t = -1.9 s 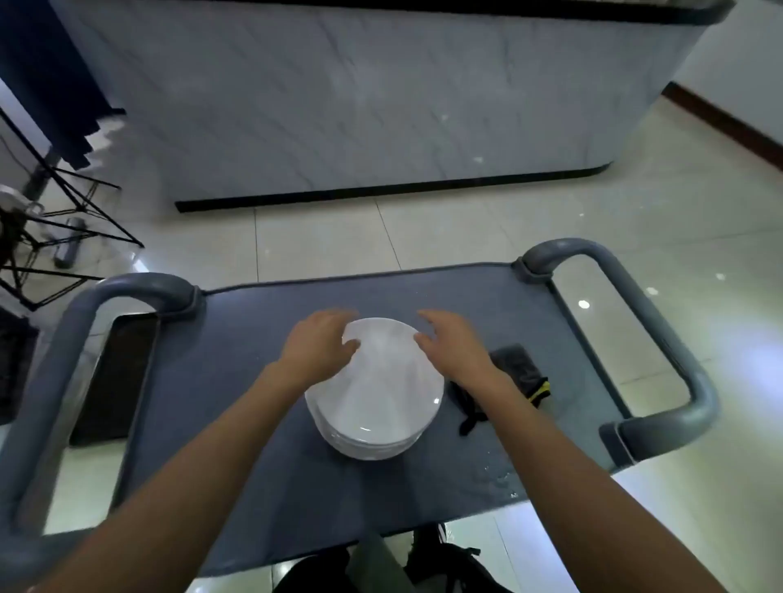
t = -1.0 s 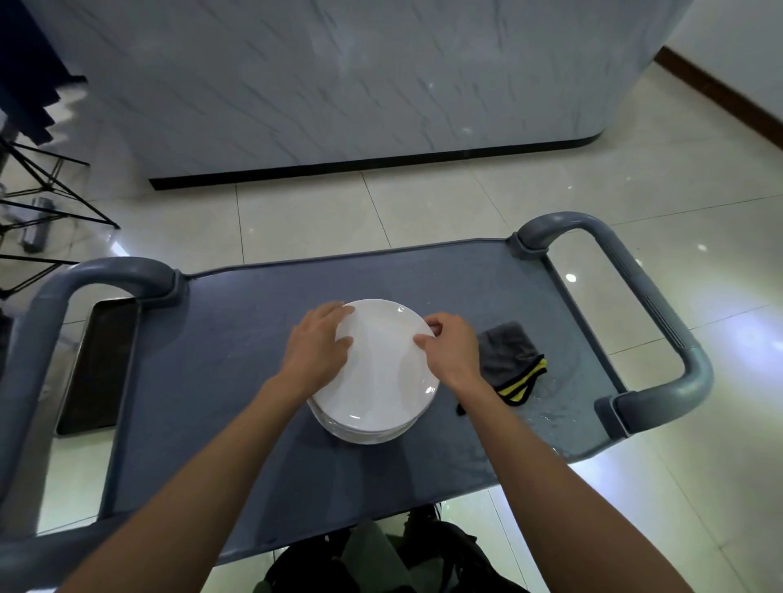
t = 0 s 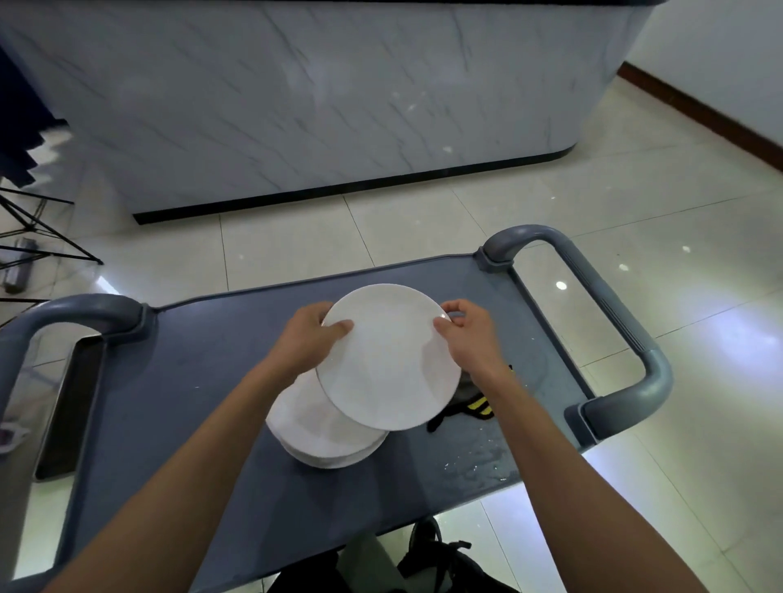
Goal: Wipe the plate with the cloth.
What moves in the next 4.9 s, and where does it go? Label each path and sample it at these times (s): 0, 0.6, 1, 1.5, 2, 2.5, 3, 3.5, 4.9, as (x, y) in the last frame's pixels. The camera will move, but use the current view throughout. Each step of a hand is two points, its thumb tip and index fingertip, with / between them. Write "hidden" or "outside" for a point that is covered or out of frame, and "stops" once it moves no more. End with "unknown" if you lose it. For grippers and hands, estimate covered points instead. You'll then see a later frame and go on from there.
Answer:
white round plate: (388, 357) (400, 322) (388, 330) (385, 331) (427, 321) (441, 319) (451, 327) (429, 309) (456, 325)
dark gray and yellow cloth: (470, 399) (470, 399) (476, 375) (499, 368) (506, 321) (501, 326) (487, 279) (514, 307) (486, 304)
left hand: (346, 320)/(351, 317) (354, 314)/(358, 305) (346, 333)/(346, 322) (352, 347)/(345, 332) (398, 344)/(398, 329) (412, 354)/(414, 331) (417, 353)/(415, 329) (404, 342)/(395, 320) (415, 355)/(418, 329)
right hand: (437, 319)/(438, 313) (459, 370)/(459, 337) (443, 395)/(441, 357) (487, 379)/(477, 351) (471, 333)/(470, 301) (461, 340)/(449, 308) (443, 286)/(427, 258) (476, 317)/(463, 286) (435, 316)/(413, 282)

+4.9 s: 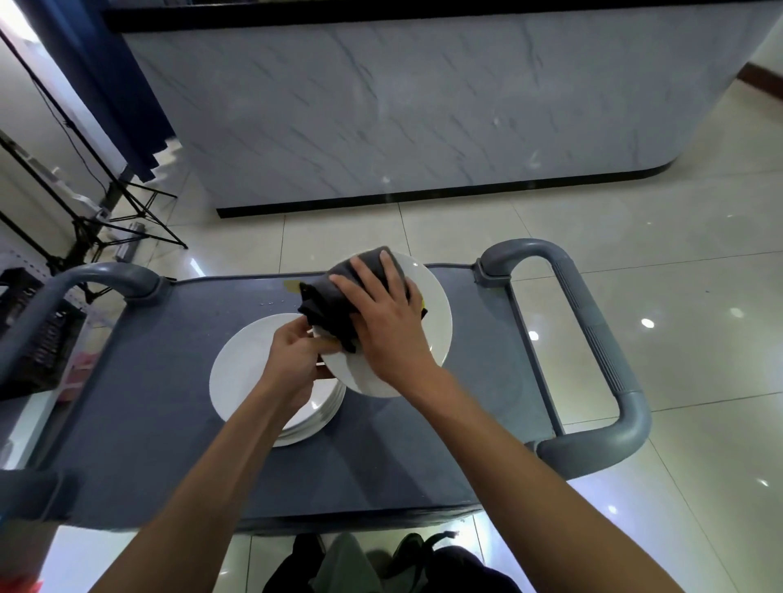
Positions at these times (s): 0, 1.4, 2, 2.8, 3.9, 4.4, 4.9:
white round plate: (384, 325) (351, 282) (355, 296) (353, 297) (381, 298) (382, 324) (372, 294)
dark gray and yellow cloth: (352, 297) (393, 311) (401, 307) (410, 286) (423, 321) (419, 354) (412, 351)
left hand: (336, 349)/(342, 324) (326, 313)/(318, 288) (322, 322)/(317, 301) (318, 318)/(317, 294) (312, 273)/(356, 317) (342, 320)/(351, 319) (330, 309)/(335, 288)
right hand: (352, 312)/(340, 276) (388, 319)/(424, 285) (412, 305)/(429, 272) (409, 292)/(427, 248) (448, 316)/(448, 288) (436, 341)/(426, 322) (434, 361)/(429, 310)

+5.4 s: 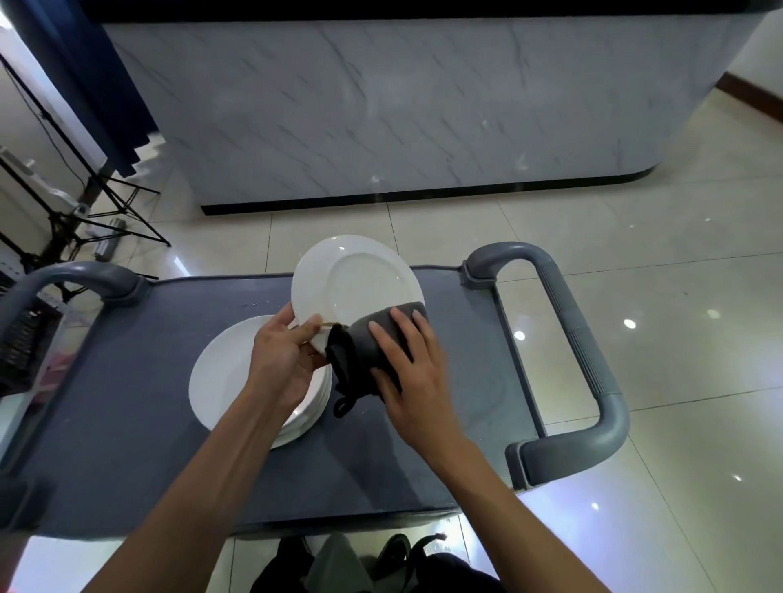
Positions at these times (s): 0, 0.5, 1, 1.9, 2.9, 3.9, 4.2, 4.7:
white round plate: (356, 298) (366, 314) (377, 332) (347, 297) (350, 301) (363, 327) (362, 322) (383, 302)
dark gray and yellow cloth: (373, 352) (377, 322) (347, 287) (394, 302) (395, 277) (367, 277) (402, 292) (444, 329)
left hand: (320, 321)/(326, 300) (335, 332)/(340, 306) (341, 342)/(347, 318) (306, 316)/(311, 292) (309, 318)/(316, 292) (324, 329)/(331, 305) (322, 325)/(329, 301) (355, 304)/(362, 285)
right hand: (380, 363)/(378, 322) (392, 321)/(396, 281) (359, 278)/(360, 242) (405, 305)/(415, 271) (415, 276)/(417, 240) (376, 274)/(388, 241) (412, 291)/(417, 264) (459, 332)/(461, 299)

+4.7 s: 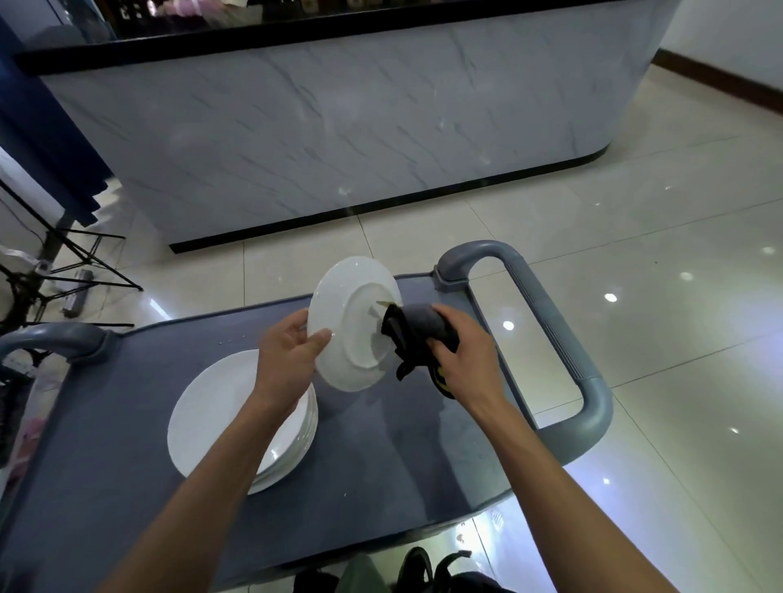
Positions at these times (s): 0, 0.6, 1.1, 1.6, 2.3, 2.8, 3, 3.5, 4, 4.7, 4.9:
white round plate: (355, 323) (404, 343) (393, 357) (392, 365) stops
white round plate: (237, 417) (237, 417) (237, 417) (237, 417) (237, 417) (237, 417) (237, 417) (234, 417) (223, 418) (207, 417) (204, 419)
dark gray and yellow cloth: (420, 340) (463, 357) (465, 375) (453, 391) (403, 371) (288, 371) (244, 382) (219, 411) (228, 428) (223, 429) (213, 420)
left hand: (326, 330)/(331, 309) (378, 371)/(395, 350) (381, 414)/(402, 393) (390, 413)/(404, 400) (347, 403)/(353, 389) (198, 409)/(195, 395) (189, 416)/(177, 408) (195, 420)/(185, 415) (183, 418)/(174, 414) (165, 441)/(181, 395) (163, 445)/(177, 400)
right hand: (434, 341)/(432, 308) (482, 363)/(483, 328) (483, 381)/(484, 348) (473, 398)/(471, 365) (420, 375)/(411, 343) (303, 372)/(298, 339) (263, 382)/(254, 347) (238, 410)/(225, 379) (235, 431)/(239, 395) (231, 434)/(219, 401) (222, 425)/(207, 394)

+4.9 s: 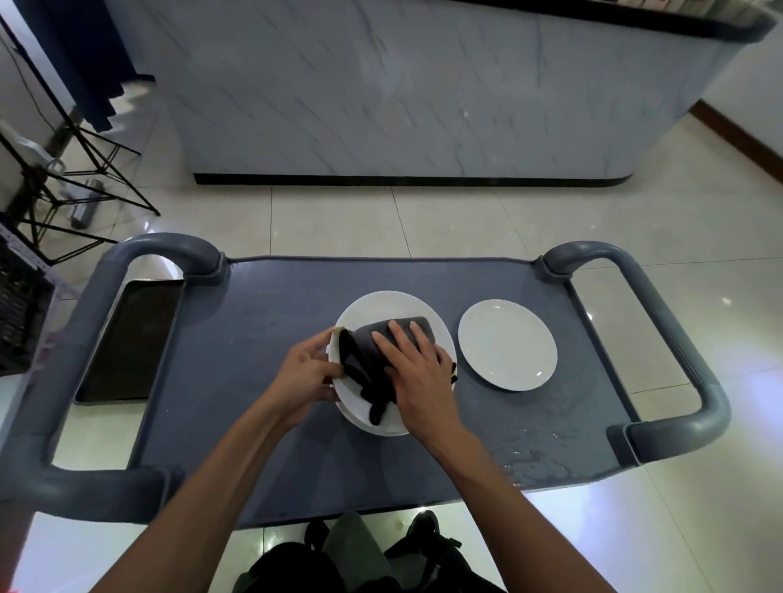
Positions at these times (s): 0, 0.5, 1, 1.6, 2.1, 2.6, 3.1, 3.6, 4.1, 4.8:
white round plate: (391, 358) (388, 338) (380, 296) (372, 286) (387, 309) (387, 309) (391, 315) (367, 278) (363, 273) (381, 302)
dark gray and yellow cloth: (383, 361) (387, 302) (403, 333) (402, 328) (399, 267) (365, 298) (394, 262) (403, 300) (394, 315) (422, 270)
left hand: (342, 376)/(360, 336) (342, 358)/(347, 314) (338, 331)/(336, 287) (330, 323)/(329, 279) (345, 338)/(344, 291) (339, 337)/(343, 290) (344, 340)/(348, 292) (326, 317)/(322, 269) (325, 314)/(318, 270) (333, 328)/(338, 282)
right hand: (392, 367)/(378, 335) (400, 307)/(389, 274) (411, 342)/(402, 305) (415, 338)/(404, 303) (405, 267)/(395, 233) (372, 305)/(357, 270) (403, 263)/(392, 226) (411, 311)/(414, 272) (400, 323)/(404, 284) (437, 268)/(448, 223)

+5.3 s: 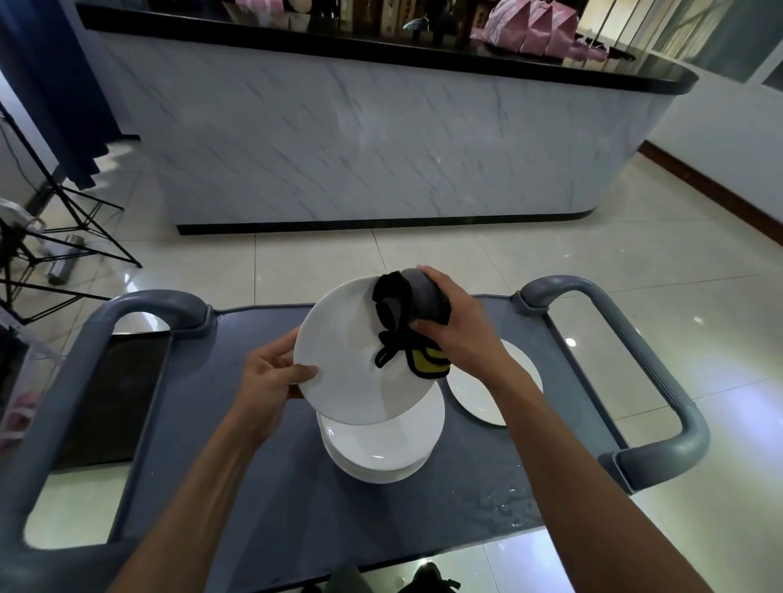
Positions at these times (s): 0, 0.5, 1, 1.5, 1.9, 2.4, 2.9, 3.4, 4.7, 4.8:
white round plate: (366, 350) (377, 343) (395, 350) (403, 353) (428, 356) (436, 339) (455, 342) (470, 347) (489, 364) (485, 361)
dark gray and yellow cloth: (410, 318) (422, 324) (433, 338) (454, 359) (480, 370) (490, 363) (483, 359) (491, 335) (481, 307) (486, 310)
left hand: (320, 374)/(320, 326) (331, 355)/(335, 332) (313, 351)/(331, 375) (378, 355)/(396, 362) (392, 361)/(400, 362) (418, 361)/(414, 347) (442, 362)/(430, 347) (451, 367)/(442, 351) (467, 382)/(462, 367) (458, 382)/(459, 364)
right hand: (413, 323)/(419, 270) (450, 342)/(439, 276) (462, 349)/(449, 302) (460, 349)/(460, 324) (488, 361)/(477, 336) (507, 369)/(502, 328) (494, 364)/(492, 327) (508, 331)/(499, 300) (492, 297)/(479, 274) (496, 300)/(484, 277)

